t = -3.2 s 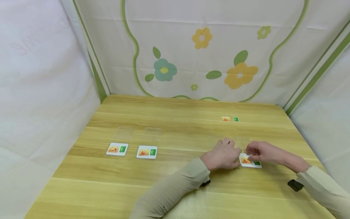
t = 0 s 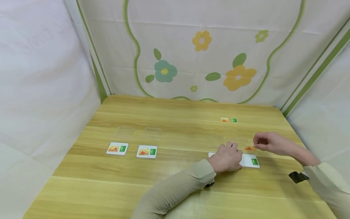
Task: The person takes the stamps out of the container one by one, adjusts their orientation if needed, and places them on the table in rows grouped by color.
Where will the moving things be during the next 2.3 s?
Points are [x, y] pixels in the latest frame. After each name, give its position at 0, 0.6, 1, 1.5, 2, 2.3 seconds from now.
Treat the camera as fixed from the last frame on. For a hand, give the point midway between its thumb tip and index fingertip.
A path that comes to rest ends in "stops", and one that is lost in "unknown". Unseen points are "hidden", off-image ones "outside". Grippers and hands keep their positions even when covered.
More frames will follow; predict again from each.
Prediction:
orange stamp: [250, 148] [248, 141] [245, 138] [240, 133] [237, 127] [235, 125]
right hand: [257, 148] [253, 141] [251, 137] [245, 131] [240, 125] [239, 123]

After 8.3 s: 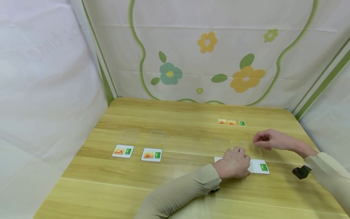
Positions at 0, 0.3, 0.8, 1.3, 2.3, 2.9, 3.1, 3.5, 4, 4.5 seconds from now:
green stamp: [264, 167] [264, 167] [264, 167] [264, 167] [263, 167] [263, 167] [263, 166] [263, 160] [261, 153] [257, 144]
right hand: [257, 146] [259, 151] [263, 159] [264, 164] [264, 167] [264, 165] [264, 164] [265, 158] [261, 152] [258, 142]

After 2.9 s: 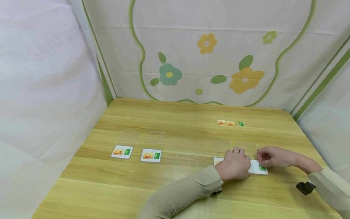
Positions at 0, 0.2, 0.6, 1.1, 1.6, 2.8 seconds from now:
green stamp: [262, 167] [262, 166] [262, 160] [260, 154] [256, 144] [252, 130]
right hand: [263, 165] [263, 165] [264, 159] [260, 153] [257, 143] [253, 128]

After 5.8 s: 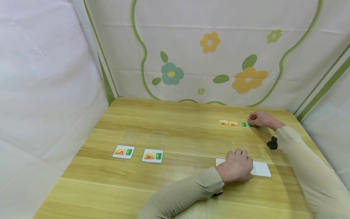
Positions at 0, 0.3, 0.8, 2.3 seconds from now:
left hand: [252, 173] [252, 173] [252, 174] [246, 163]

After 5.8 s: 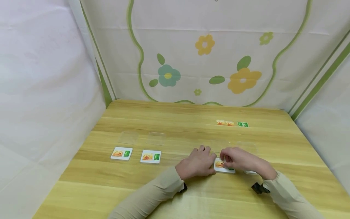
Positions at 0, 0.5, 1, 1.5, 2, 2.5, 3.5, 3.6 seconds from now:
orange stamp: [220, 164] [220, 164] [220, 164] [220, 164] [221, 164] [224, 161] [223, 144] [223, 142]
right hand: [223, 164] [224, 164] [224, 163] [224, 164] [224, 164] [228, 160] [227, 143] [228, 142]

